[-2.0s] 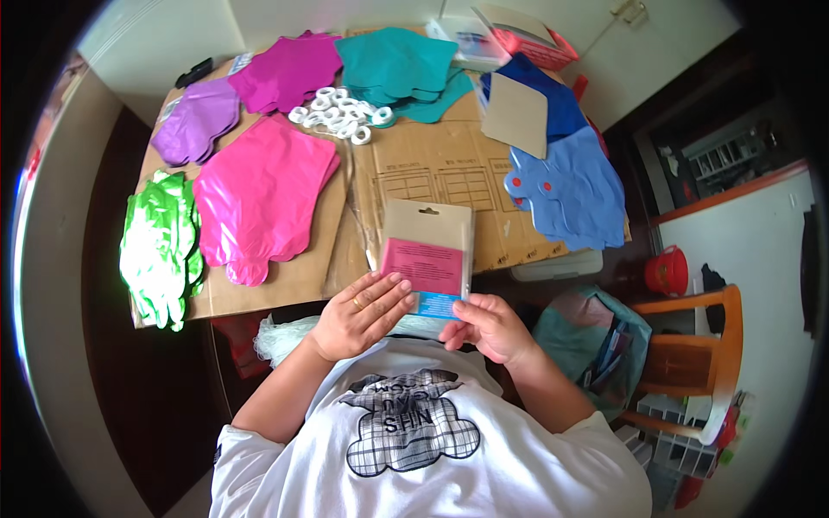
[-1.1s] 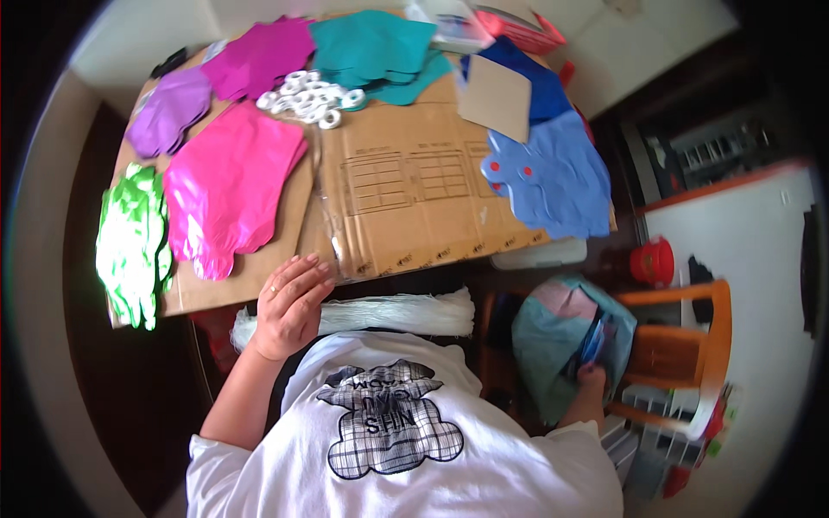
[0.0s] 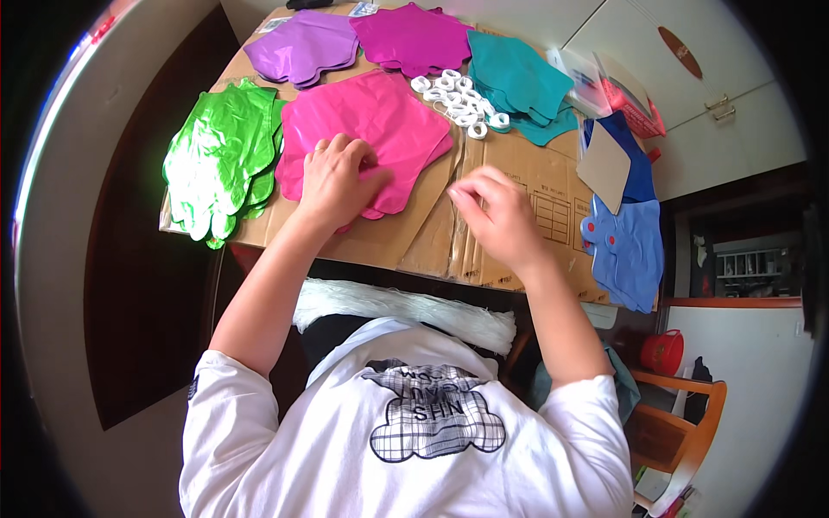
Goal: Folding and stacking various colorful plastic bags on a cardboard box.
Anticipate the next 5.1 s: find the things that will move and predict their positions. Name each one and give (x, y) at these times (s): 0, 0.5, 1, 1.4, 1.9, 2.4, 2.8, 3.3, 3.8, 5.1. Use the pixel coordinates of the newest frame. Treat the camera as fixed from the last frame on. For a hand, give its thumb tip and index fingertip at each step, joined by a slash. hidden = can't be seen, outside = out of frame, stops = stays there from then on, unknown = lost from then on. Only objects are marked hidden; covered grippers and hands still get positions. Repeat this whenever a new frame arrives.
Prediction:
pink star foil balloon: (365, 127) (365, 127) (362, 123) (192, 56) (461, 159) (511, 203) (486, 278) stops
green star foil balloon: (223, 155) (223, 155) (223, 155) (223, 155) (223, 155) (223, 155) (214, 131) (275, 130) (490, 173) (536, 170)
left hand: (379, 169)/(369, 158) (386, 172)/(371, 159) (371, 156)/(363, 154) (135, 71)/(149, 62) (465, 227)/(466, 217) (240, 146)/(232, 147) (231, 150)/(225, 151) (283, 156)/(277, 157) (434, 169)/(429, 152) (326, 65)/(314, 58)
right hand: (458, 193)/(462, 192) (430, 183)/(424, 164) (406, 176)/(408, 167) (392, 180)/(396, 160) (540, 139)/(520, 134) (559, 195)/(566, 191) (562, 188)/(580, 166) (279, 98)/(295, 118) (555, 156)/(545, 150) (576, 223)/(590, 201)

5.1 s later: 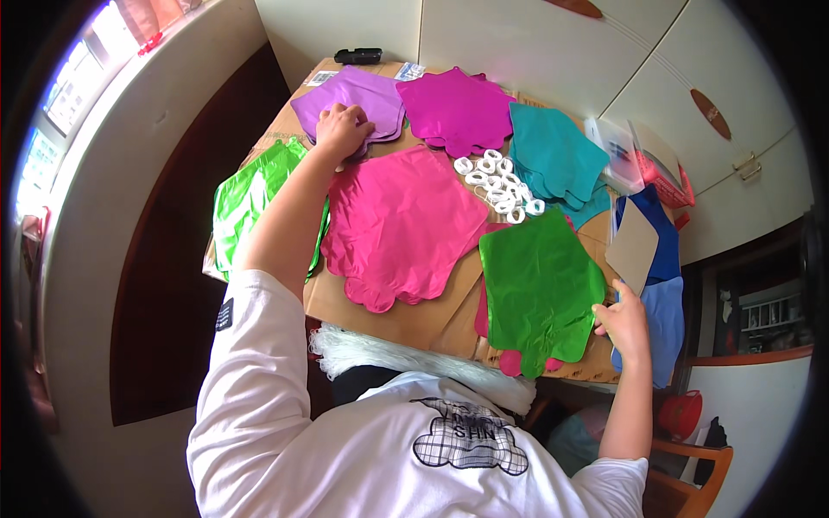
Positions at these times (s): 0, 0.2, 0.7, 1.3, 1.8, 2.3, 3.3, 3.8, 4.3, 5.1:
light purple star foil balloon: (352, 98) (352, 98) (352, 98) (352, 98) (342, 102) (347, 100) (363, 104) (473, 33) (660, 228) (556, 298)
left hand: (374, 128)/(362, 118) (373, 124)/(361, 117) (346, 109)/(343, 105) (316, 148)/(305, 126) (318, 149)/(308, 122) (323, 139)/(310, 110) (331, 138)/(320, 117) (331, 142)/(319, 119) (351, 112)/(340, 97) (480, 290)/(476, 274)
right hand: (600, 307)/(616, 284) (607, 297)/(623, 278) (489, 186)/(497, 180) (329, 138)/(354, 117) (328, 139)/(341, 122) (338, 134)/(342, 128) (397, 74)/(389, 77) (512, 19)/(490, 16) (722, 219)/(705, 207) (510, 321)/(519, 313)

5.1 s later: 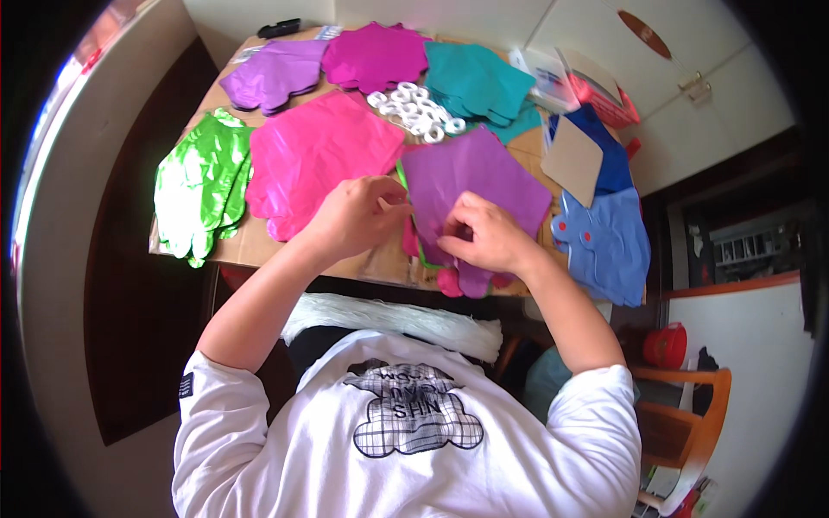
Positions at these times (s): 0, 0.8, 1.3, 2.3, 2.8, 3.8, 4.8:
light purple star foil balloon: (477, 192) (420, 157) (420, 157) (420, 157) (420, 157) (420, 157) hidden
magenta star foil balloon: (374, 57) (374, 57) (374, 57) (374, 44) (373, 56) (483, 178) (479, 185)
left hand: (403, 208)/(399, 195) (343, 60)/(338, 59) (322, 69)/(323, 67) (328, 64)/(324, 65) (331, 55)/(334, 38) (357, 62)/(357, 51) (416, 93)/(416, 88)
right hand: (446, 241)/(454, 232) (388, 62)/(399, 63) (349, 77)/(366, 75) (355, 70)/(365, 70) (382, 43)/(382, 45) (470, 216)/(474, 219) (452, 89)/(465, 90)

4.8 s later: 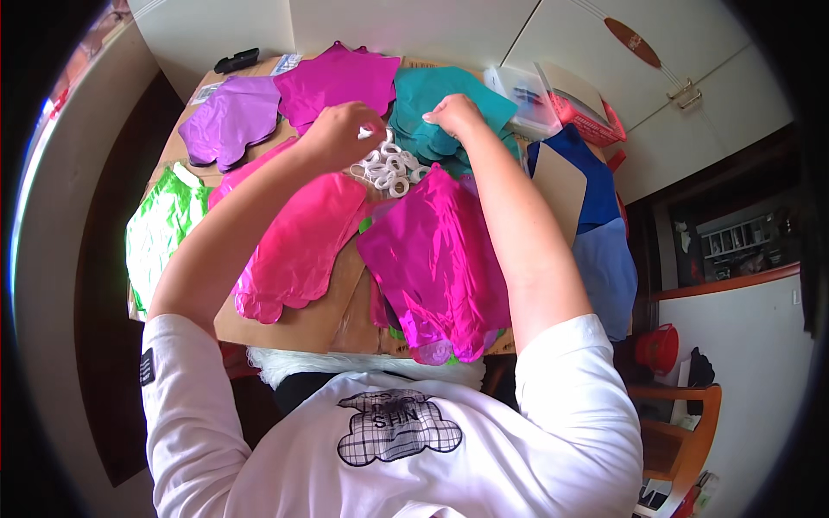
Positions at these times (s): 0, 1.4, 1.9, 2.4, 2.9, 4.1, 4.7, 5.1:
teal star foil balloon: (447, 97) (604, 112) (492, 229) (465, 262) (462, 283) stops
tan cardboard sheet: (558, 190) (558, 190) (558, 190) (558, 190) (558, 190) (569, 178) (515, 163) (515, 167)
left hand: (376, 138)/(376, 131) (400, 129)/(403, 119) (404, 119)/(404, 111) (431, 247)/(446, 224) (414, 283)/(422, 258) (514, 182)/(507, 156) (479, 160)/(478, 137) (483, 189)/(483, 179)
right hand: (420, 119)/(435, 118) (650, 108)/(637, 99) (481, 263)/(484, 262) (418, 300)/(425, 299) (581, 211)/(583, 214) (583, 183)/(581, 181) (526, 171)/(526, 169) (534, 183)/(534, 184)

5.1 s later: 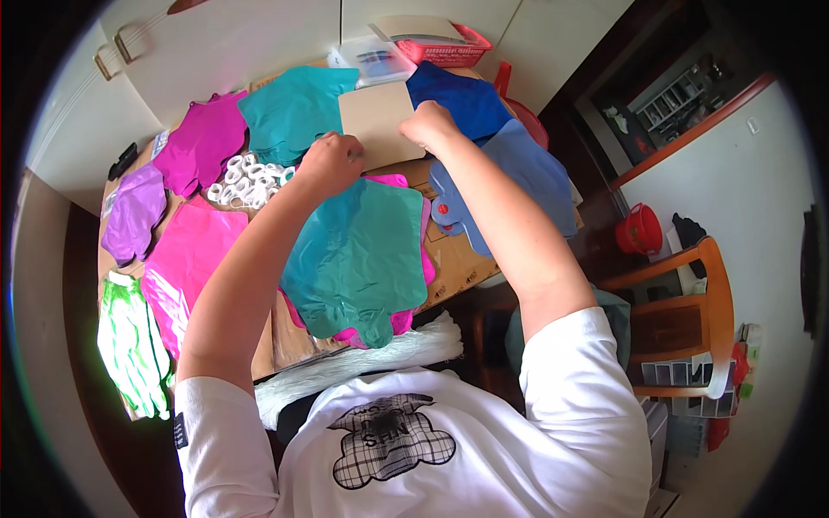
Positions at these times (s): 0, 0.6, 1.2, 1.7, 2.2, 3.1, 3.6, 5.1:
dark blue star foil balloon: (461, 98) (461, 98) (468, 97) (462, 92) (423, 22) (347, 253) (345, 255) (330, 227)
left hand: (359, 159)/(358, 150) (421, 119)/(413, 114) (455, 123)/(450, 119) (445, 93)/(445, 94) (394, 20)/(405, 11) (391, 309)/(379, 291) (350, 305)/(344, 280) (467, 235)/(495, 217)
right hand: (411, 130)/(414, 131) (483, 120)/(483, 123) (492, 132)/(492, 131) (468, 137)/(473, 122) (466, 136)/(476, 120) (394, 196)/(396, 194) (394, 184)/(402, 174) (547, 187)/(562, 176)

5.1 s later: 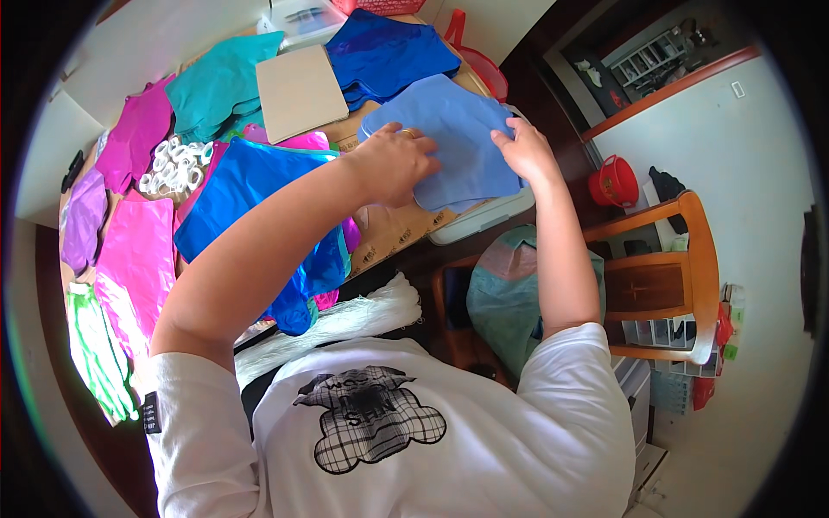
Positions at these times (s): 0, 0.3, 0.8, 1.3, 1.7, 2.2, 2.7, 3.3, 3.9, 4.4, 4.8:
light blue star foil balloon: (456, 140) (456, 140) (456, 140) (464, 136) (466, 137) (460, 134) (465, 128) (442, 103) (339, 82) (319, 239) (299, 203)
left hand: (400, 190)/(432, 167) (426, 188)/(440, 163) (456, 172)/(452, 155) (455, 155)/(451, 150) (449, 193)/(441, 176) (437, 186)/(434, 177) (454, 170)/(442, 158) (420, 96)/(418, 104) (286, 94)/(273, 73) (358, 326)/(362, 296) (338, 356)/(328, 333)
right hand: (496, 131)/(513, 119) (509, 131)/(523, 123) (514, 143)/(525, 134) (510, 168)/(515, 162) (508, 193)/(502, 182) (505, 176)/(502, 168) (466, 205)/(461, 186) (455, 162)/(464, 160) (438, 140)/(457, 128) (375, 151)/(363, 153) (337, 147)/(336, 146)

